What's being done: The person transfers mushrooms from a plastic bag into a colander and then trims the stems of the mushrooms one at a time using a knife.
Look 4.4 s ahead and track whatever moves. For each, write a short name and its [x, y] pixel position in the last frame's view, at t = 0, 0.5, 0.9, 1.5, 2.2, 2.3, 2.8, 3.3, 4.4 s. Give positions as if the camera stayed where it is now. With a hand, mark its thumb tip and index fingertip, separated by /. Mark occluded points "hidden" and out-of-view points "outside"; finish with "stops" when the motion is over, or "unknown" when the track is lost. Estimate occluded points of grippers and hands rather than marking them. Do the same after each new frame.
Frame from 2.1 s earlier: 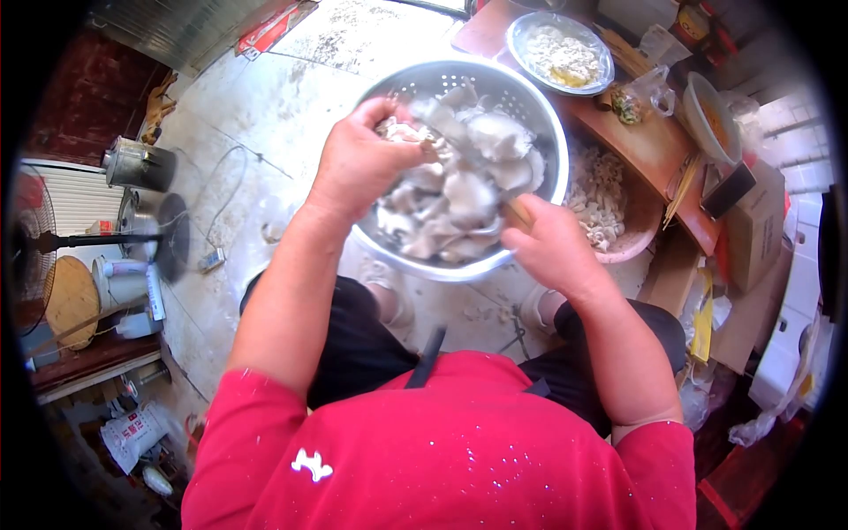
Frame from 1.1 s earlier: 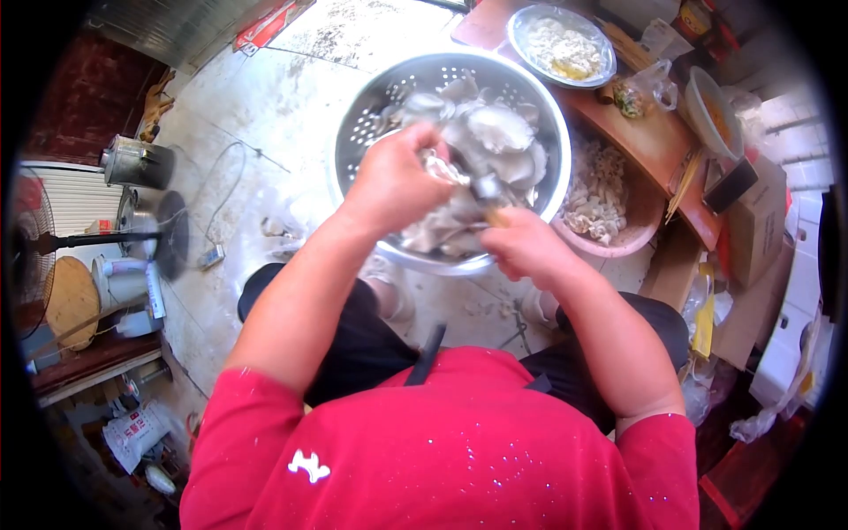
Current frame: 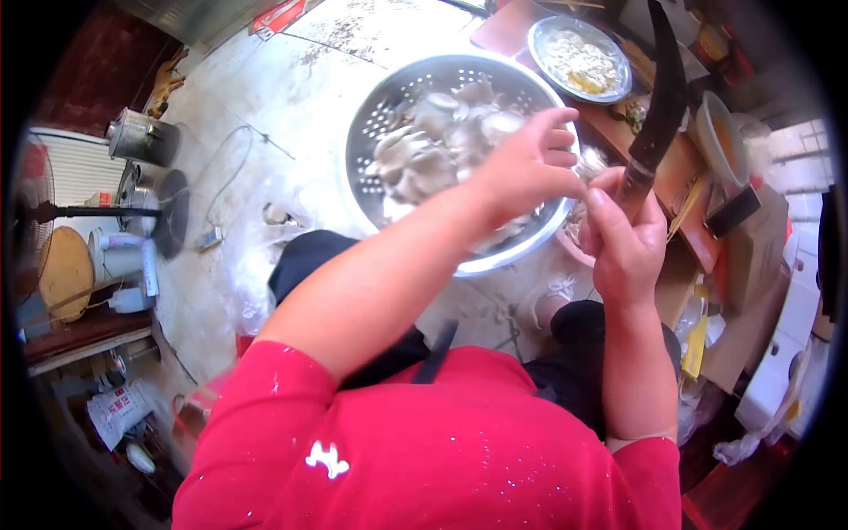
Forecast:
curved knife with wooden handle: [659, 126] [541, 111] [438, 134] [428, 131] [414, 136] [416, 135] [409, 140] [408, 153] [377, 225]
large oyster mushroom cluster: hidden hidden [289, 218] [289, 218] [298, 228] [300, 227] [298, 211] [303, 210] [219, 297]
left hand: [582, 183]/[571, 118] [272, 170]/[285, 149] [313, 278]/[312, 270] [290, 230]/[286, 234] [282, 237]/[283, 237] [285, 238]/[285, 239] [282, 226]/[279, 223] [289, 221]/[287, 210] [249, 319]/[256, 315]
right hand: [594, 191]/[597, 185] [500, 209]/[507, 200] [421, 220]/[425, 214] [402, 211]/[406, 202] [393, 209]/[394, 199] [395, 209]/[396, 199] [391, 207]/[394, 198] [390, 210]/[396, 203] [392, 300]/[390, 287]

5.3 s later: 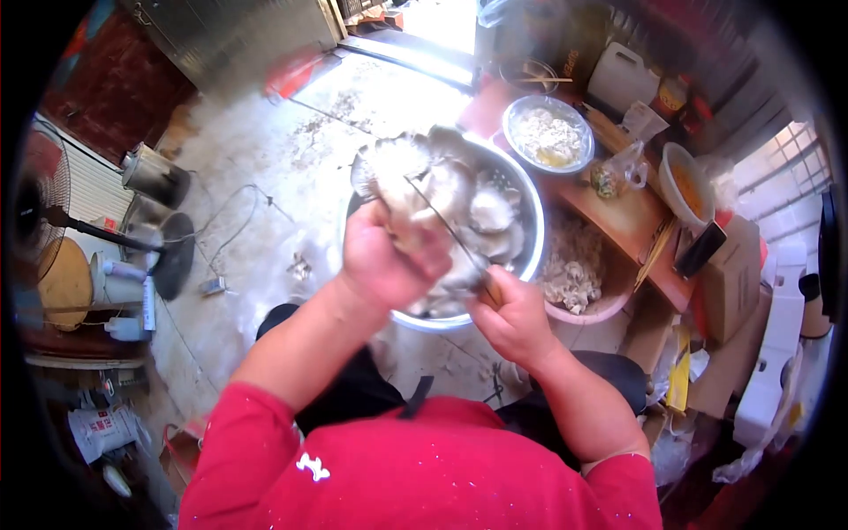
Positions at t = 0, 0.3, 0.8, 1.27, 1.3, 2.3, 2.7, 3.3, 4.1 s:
curved knife with wooden handle: [457, 241] [448, 220] [438, 213] [432, 223] [432, 225] [446, 220] stops
large oyster mushroom cluster: [413, 183] [421, 189] [420, 193] [390, 171] [387, 169] [418, 185] [421, 194] [417, 197] [399, 167]
left hand: [398, 201]/[414, 212] [417, 220]/[412, 234] [414, 206]/[422, 225] [373, 177]/[394, 179] [369, 175]/[390, 176] [384, 184]/[397, 185] [399, 196]/[409, 193] [397, 188]/[403, 190] [376, 175]/[389, 169]
right hand: [470, 301]/[475, 290] [462, 278]/[465, 263] [446, 261]/[455, 248] [446, 268]/[452, 255] [447, 269]/[452, 256] [454, 272]/[467, 256] [456, 272]/[468, 263] [453, 274]/[467, 266] [459, 272]/[465, 269]

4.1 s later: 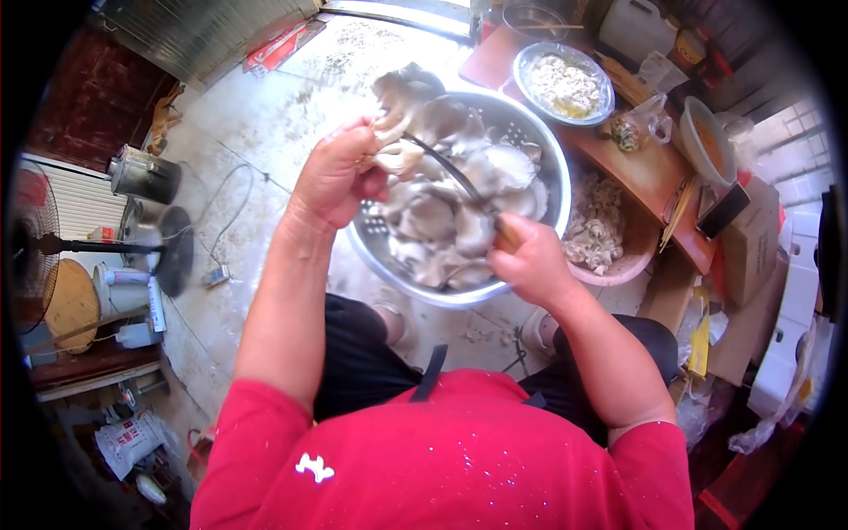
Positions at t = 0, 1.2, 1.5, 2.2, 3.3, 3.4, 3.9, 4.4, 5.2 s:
curved knife with wooden handle: [468, 185] [488, 216] [475, 187] [496, 208] [500, 205] [501, 205] [492, 190] stops
large oyster mushroom cluster: [404, 126] [394, 116] [380, 113] [419, 131] [441, 135] [452, 139] [480, 173] [419, 140] [458, 166]
left hand: [377, 138]/[393, 129] [364, 131]/[381, 134] [355, 138]/[382, 125] [390, 149]/[430, 125] [409, 138]/[433, 128] [419, 143]/[447, 134] [453, 172]/[481, 163] [409, 165]/[422, 149] [448, 191]/[454, 170]
right hand: [485, 245]/[491, 241] [510, 242]/[510, 232] [493, 243]/[498, 237] [488, 241]/[496, 228] [504, 234]/[512, 227] [505, 233]/[513, 228] [503, 227]/[507, 214] [492, 237]/[492, 228] [496, 244]/[496, 241]

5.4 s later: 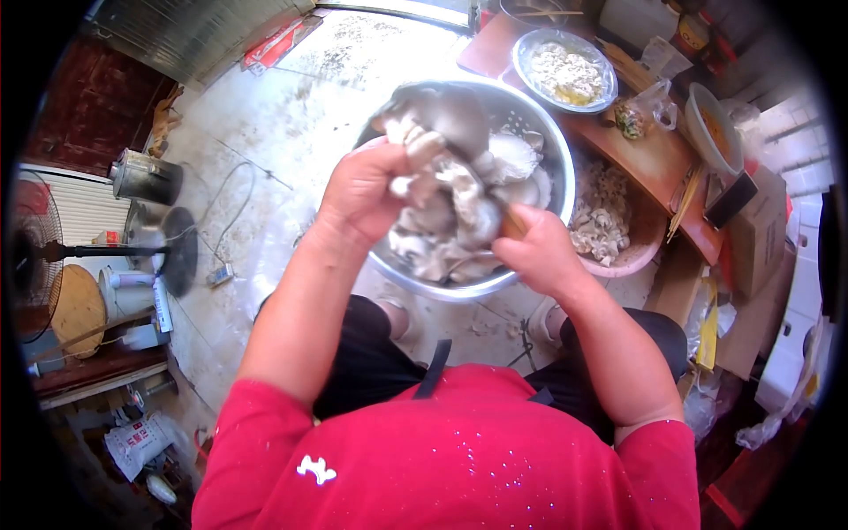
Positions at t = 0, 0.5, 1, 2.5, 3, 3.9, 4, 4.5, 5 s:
large oyster mushroom cluster: [427, 135] [406, 125] [394, 123] [430, 149] [433, 163] [424, 141] [428, 141] [435, 148] [445, 171]
left hand: [415, 164]/[429, 141] [391, 149]/[399, 133] [376, 140]/[388, 127] [412, 169]/[408, 150] [428, 172]/[419, 157] [404, 147]/[405, 141] [403, 148]/[408, 140] [413, 160]/[434, 138] [441, 180]/[453, 168]

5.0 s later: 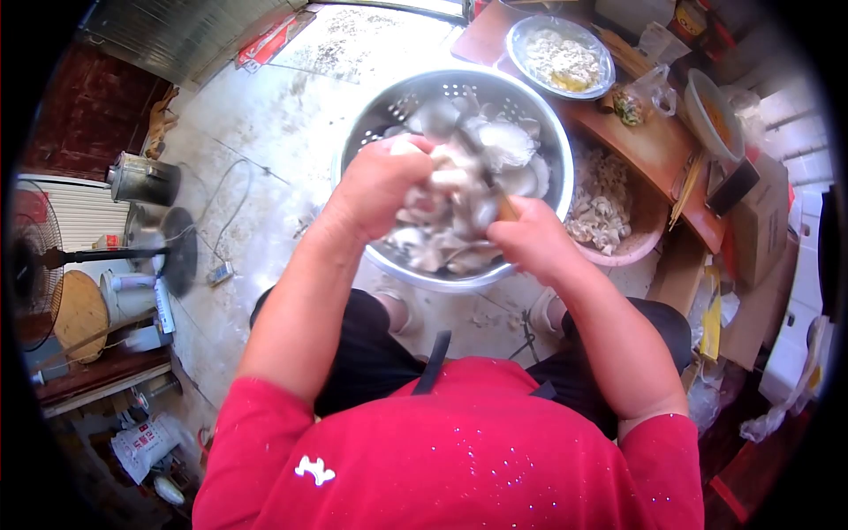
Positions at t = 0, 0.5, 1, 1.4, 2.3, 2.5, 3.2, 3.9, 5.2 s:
curved knife with wooden handle: [485, 172] [509, 149] [660, 138] [555, 134] [422, 129] [424, 124] [430, 157] [454, 204] [574, 168]
large oyster mushroom cluster: [437, 159] [405, 142] [579, 141] hidden hidden hidden hidden hidden hidden
small oyster mushroom cluster: hidden hidden hidden hidden hidden hidden [312, 294] [252, 373] [495, 305]
left hand: [433, 169]/[446, 156] [392, 133]/[417, 123] [597, 153]/[554, 117] [261, 172]/[281, 138] [313, 242]/[309, 230] [314, 241]/[312, 235] [301, 295]/[299, 294] [249, 376]/[236, 374] [463, 327]/[455, 271]
right hand: [487, 229]/[481, 228] [500, 214]/[494, 213] [562, 234]/[561, 216] [499, 240]/[498, 225] [402, 218]/[403, 204] [402, 218]/[403, 203] [407, 252]/[401, 240] [463, 306]/[459, 300] [590, 272]/[569, 218]

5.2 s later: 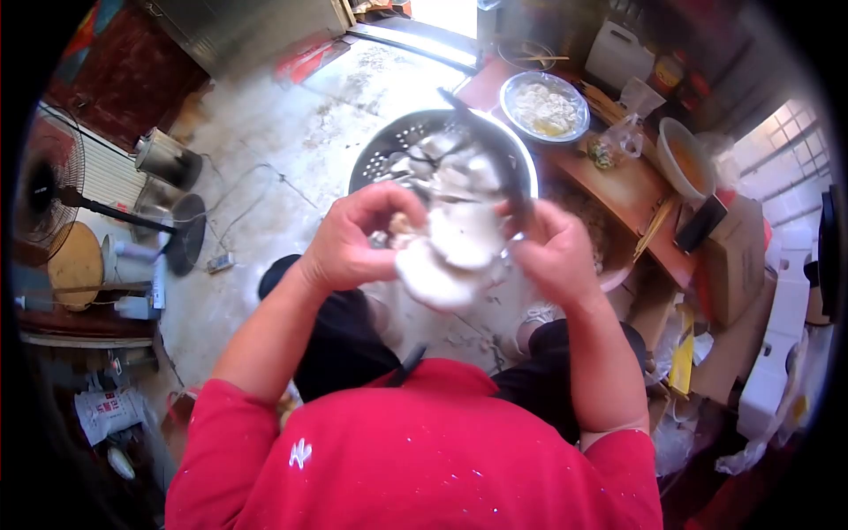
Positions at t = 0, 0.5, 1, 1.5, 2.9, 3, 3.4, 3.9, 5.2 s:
curved knife with wooden handle: [506, 166] [537, 169] [571, 158] [567, 169] [469, 202] [470, 203] [453, 191] [475, 178] [443, 172]
small oyster mushroom cluster: [444, 252] [466, 251] [476, 262] [478, 238] [420, 140] [422, 141] [437, 161] [405, 128] [422, 147]
left hand: [418, 260]/[418, 220] [435, 263]/[440, 235] [445, 261]/[448, 239] [458, 244]/[452, 221] [408, 142]/[406, 143] [409, 144]/[408, 144] [434, 170]/[429, 167] [386, 135]/[397, 137] [412, 152]/[427, 155]
right hand: [519, 241]/[504, 201] [513, 262]/[506, 233] [533, 257]/[530, 238] [546, 255]/[546, 245] [482, 234]/[486, 222] [484, 234]/[487, 223] [475, 229]/[481, 215] [475, 217]/[481, 213] [452, 208]/[461, 198]

